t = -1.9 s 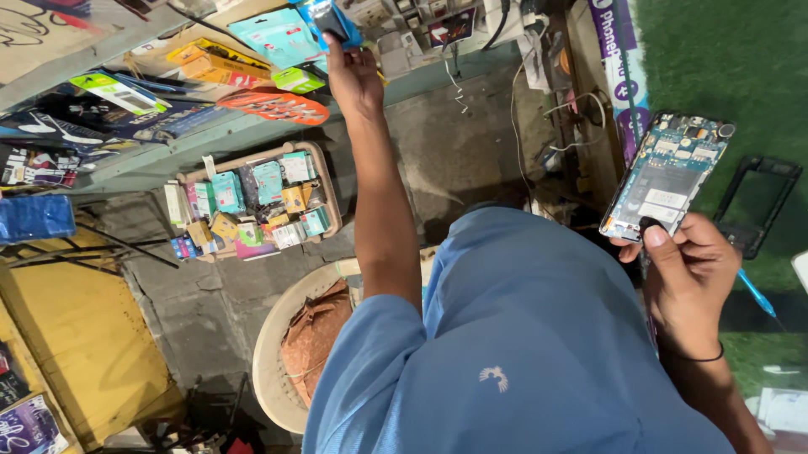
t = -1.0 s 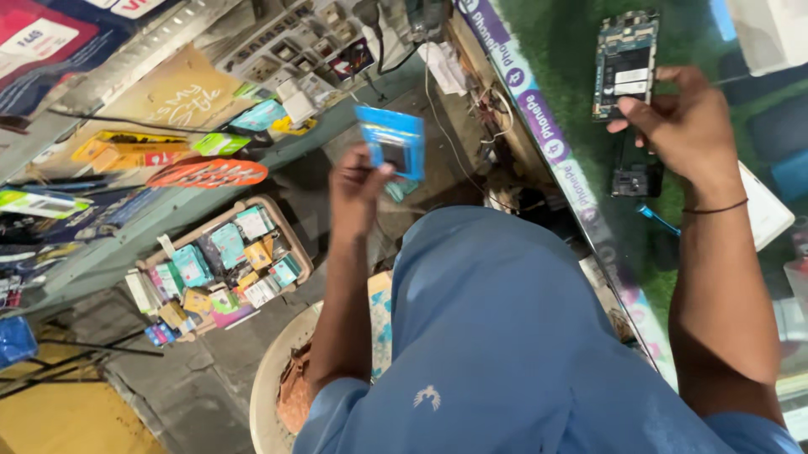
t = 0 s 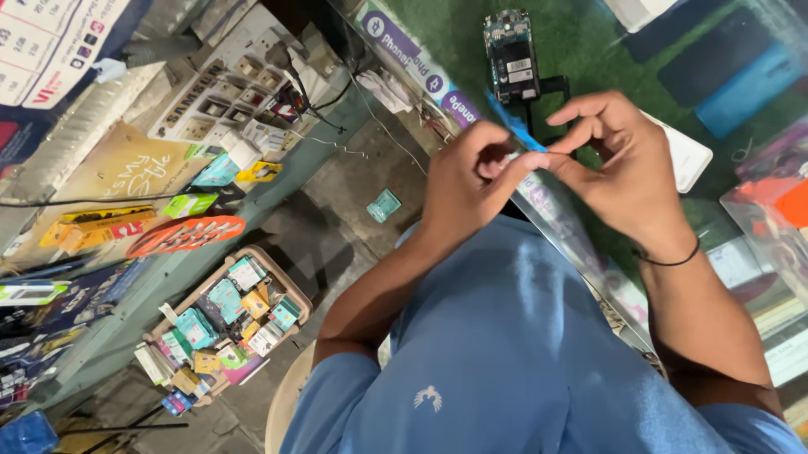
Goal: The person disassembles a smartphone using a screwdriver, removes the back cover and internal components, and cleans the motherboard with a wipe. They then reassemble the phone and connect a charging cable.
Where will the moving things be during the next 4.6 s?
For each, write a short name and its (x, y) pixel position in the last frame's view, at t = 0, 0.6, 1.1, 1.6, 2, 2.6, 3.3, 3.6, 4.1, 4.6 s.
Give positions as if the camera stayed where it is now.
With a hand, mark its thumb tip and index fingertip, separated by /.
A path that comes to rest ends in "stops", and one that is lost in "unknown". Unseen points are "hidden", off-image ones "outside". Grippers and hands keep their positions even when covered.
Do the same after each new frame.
blue battery packet: (515, 126) (556, 149) (556, 161) (559, 167) (559, 160) (558, 142) (554, 143) (549, 129) (440, 46) (421, 30)
black phone battery: hidden hidden hidden hidden hidden (540, 143) (527, 155) (524, 144) (576, 139) (606, 180)
left hand: (530, 151)/(501, 146) (536, 149)/(529, 156) (538, 167)/(531, 169) (541, 164)/(538, 168) (534, 167)/(516, 168) (586, 188)/(563, 179) (513, 141)/(504, 128) (510, 132)/(497, 140) (414, 31)/(395, 23) (517, 63)/(473, 5)
right hand: (538, 157)/(560, 121) (533, 168)/(551, 135) (548, 190)/(556, 158) (562, 173)/(566, 151) (551, 170)/(562, 164) (557, 144)/(545, 141) (531, 163)/(529, 165) (542, 157)/(539, 150) (591, 146)/(605, 142) (600, 182)/(612, 172)

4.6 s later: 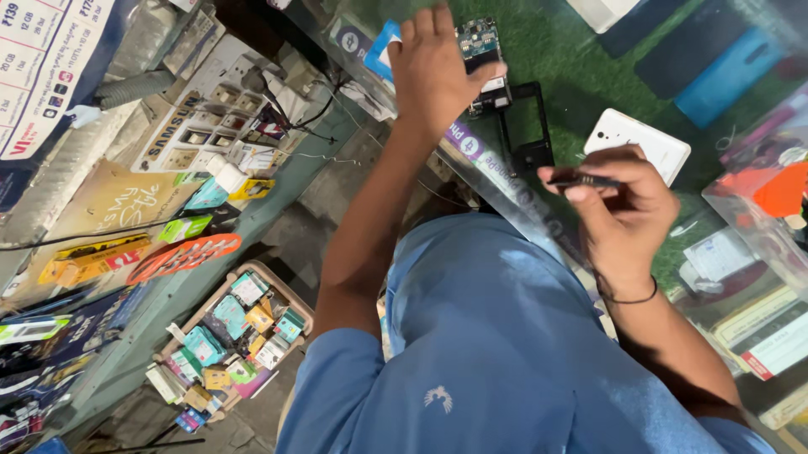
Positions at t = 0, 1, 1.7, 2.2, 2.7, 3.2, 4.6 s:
opened black smartphone: (485, 63) (484, 70) (518, 165) (534, 182) (536, 186) (520, 171) (547, 188)
blue battery packet: (383, 53) (402, 69) stops
black phone battery: (583, 182) hidden hidden hidden hidden (625, 296) hidden
left hand: (494, 66)/(445, 13) (479, 50)/(476, 5) (450, 72)/(541, 99) (468, 84)/(564, 115) (467, 88)/(566, 120) (452, 76)/(548, 106) (468, 100)/(591, 135)
right hand: (577, 184)/(589, 174) (638, 452)/(619, 444) outside/(609, 444) outside/(620, 452) outside (615, 284)/(604, 267) (445, 391)/(434, 388)

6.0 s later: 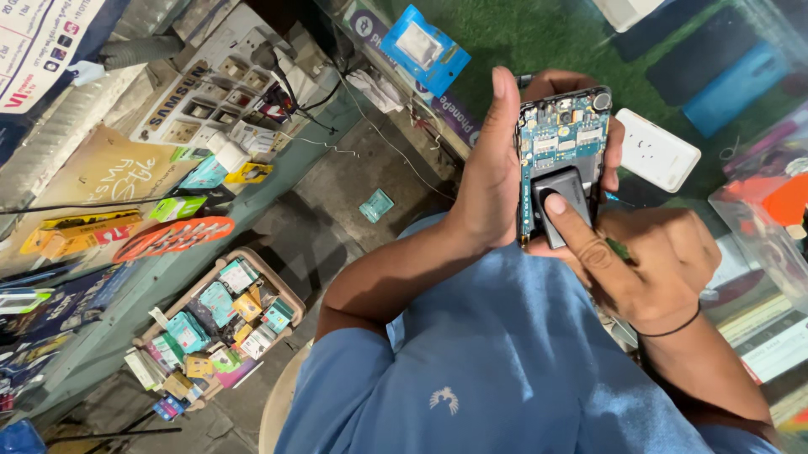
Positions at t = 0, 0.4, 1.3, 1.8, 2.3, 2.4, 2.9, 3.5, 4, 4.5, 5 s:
opened black smartphone: (562, 161) (574, 183) (593, 201) (593, 202) (592, 205) (592, 205) (588, 202) (587, 202) (585, 201) (580, 196) (575, 184)
black phone battery: (562, 206) (564, 218) (574, 235) (575, 236) (575, 237) (575, 237) (575, 236) (570, 233) (568, 232) (563, 225) hidden
left hand: (493, 74)/(588, 111) (502, 117)/(603, 138) (511, 176)/(627, 156) (509, 183)/(628, 158) (510, 188)/(629, 159) (510, 188)/(629, 159) (523, 157)/(652, 177) (529, 160)/(636, 182) (534, 160)/(635, 182) (530, 152)/(624, 174) (544, 177)/(610, 157)
right hand: (540, 249)/(556, 203) (549, 255)/(551, 218) (542, 266)/(561, 241) (544, 267)/(562, 242) (542, 267)/(562, 245) (542, 268)/(562, 245) (544, 268)/(561, 241) (555, 252)/(562, 242) (563, 248)/(562, 250) (547, 249)/(557, 242) (530, 264)/(560, 232)

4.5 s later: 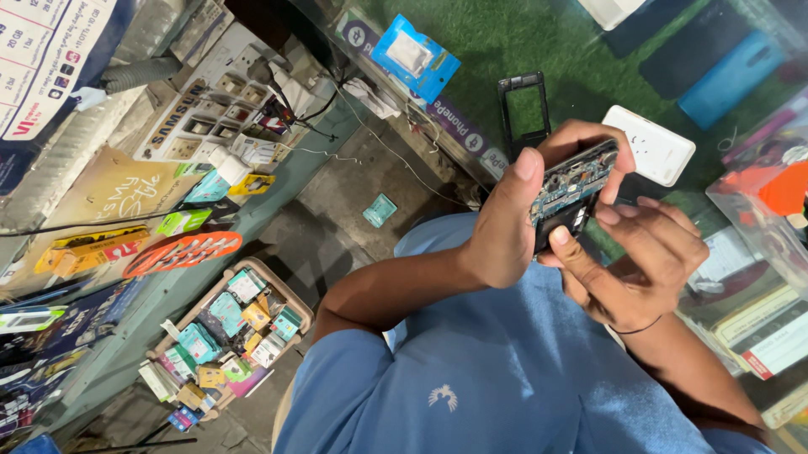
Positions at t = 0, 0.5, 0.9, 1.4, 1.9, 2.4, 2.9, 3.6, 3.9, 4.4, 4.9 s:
opened black smartphone: (572, 195) (567, 184) (569, 205) (577, 229) (559, 233) (554, 236) (560, 236) (564, 238) (557, 229) (521, 174) (509, 187)
left hand: (516, 156)/(614, 172) (532, 180)/(600, 156) (583, 256)/(570, 160) (609, 289)/(560, 174) (539, 218)/(557, 198) (530, 216)/(550, 202) (524, 211)/(550, 201) (525, 213)/(551, 203) (530, 211)/(545, 194) (523, 193)/(526, 172) (508, 200)/(516, 175)
right hand: (544, 248)/(553, 241) (527, 264)/(556, 231) (548, 250)/(575, 232) (565, 217)/(593, 201) (545, 221)/(574, 201) (545, 217)/(566, 197) (551, 214)/(567, 192) (555, 210)/(565, 190) (548, 208)/(565, 188) (537, 204)/(555, 188) (553, 209)/(554, 192)

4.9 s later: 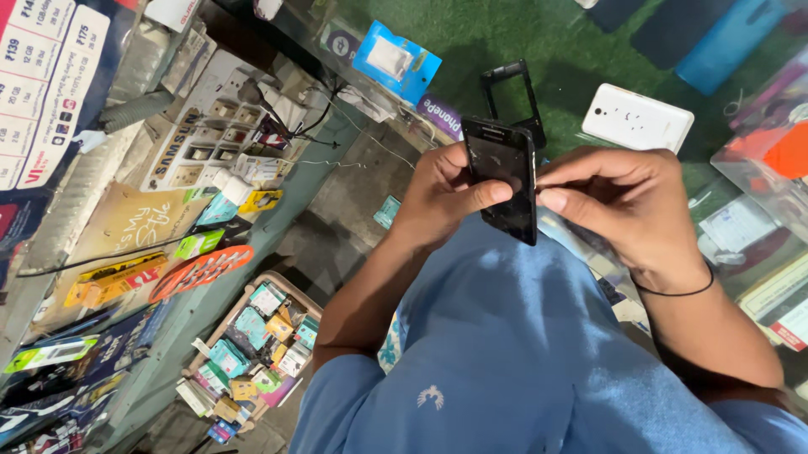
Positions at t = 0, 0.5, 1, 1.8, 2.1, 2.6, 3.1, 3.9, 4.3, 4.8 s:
opened black smartphone: (502, 179) (502, 186) (500, 184) (500, 167) (498, 162) (492, 163) (485, 165) (476, 163) (471, 166) (457, 172)
left hand: (504, 192)/(510, 165) (501, 196)/(507, 175) (501, 194)/(507, 177) (501, 178)/(500, 163) (499, 173)/(495, 159) (495, 172)/(486, 163) (491, 174)/(482, 160) (484, 172)/(475, 161) (478, 172)/(472, 161) (468, 176)/(467, 165)
right hand: (548, 197)/(547, 179) (548, 199)/(547, 187) (547, 197)/(547, 185) (540, 165)/(536, 165) (532, 159)/(528, 160) (522, 157)/(518, 158) (513, 159)/(516, 159) (505, 156)/(506, 155) (504, 160)/(500, 157) (495, 167)/(488, 166)

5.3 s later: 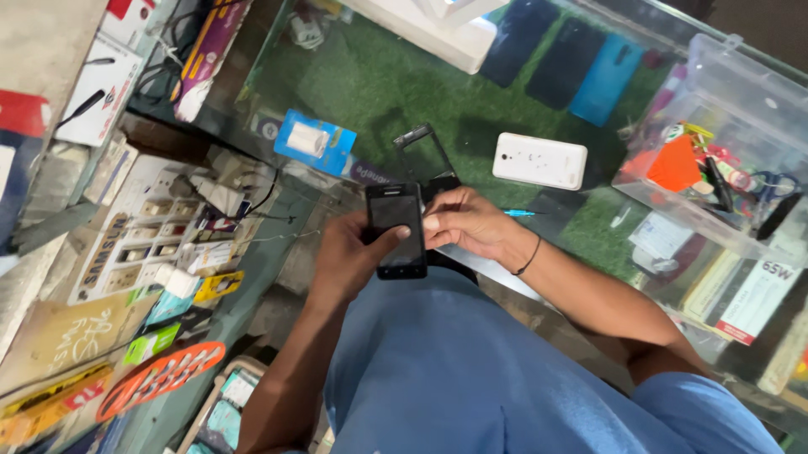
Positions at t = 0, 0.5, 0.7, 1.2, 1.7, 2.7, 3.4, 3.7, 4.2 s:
opened black smartphone: (396, 231) (410, 224) (413, 223) (414, 223) (414, 224) (417, 224) (410, 214) (417, 204) (446, 198)
left hand: (404, 232)/(403, 222) (416, 228)/(413, 218) (417, 228)/(414, 219) (419, 229)/(415, 215) (419, 229)/(416, 217) (420, 229)/(417, 217) (415, 220)/(412, 205) (421, 210)/(418, 195) (438, 226)/(414, 162)
right hand: (433, 219)/(427, 221) (447, 215)/(445, 214) (448, 214)/(445, 212) (449, 212)/(446, 211) (450, 214)/(447, 213) (452, 214)/(449, 212) (453, 201)/(442, 197) (432, 235)/(438, 214) (457, 219)/(480, 208)

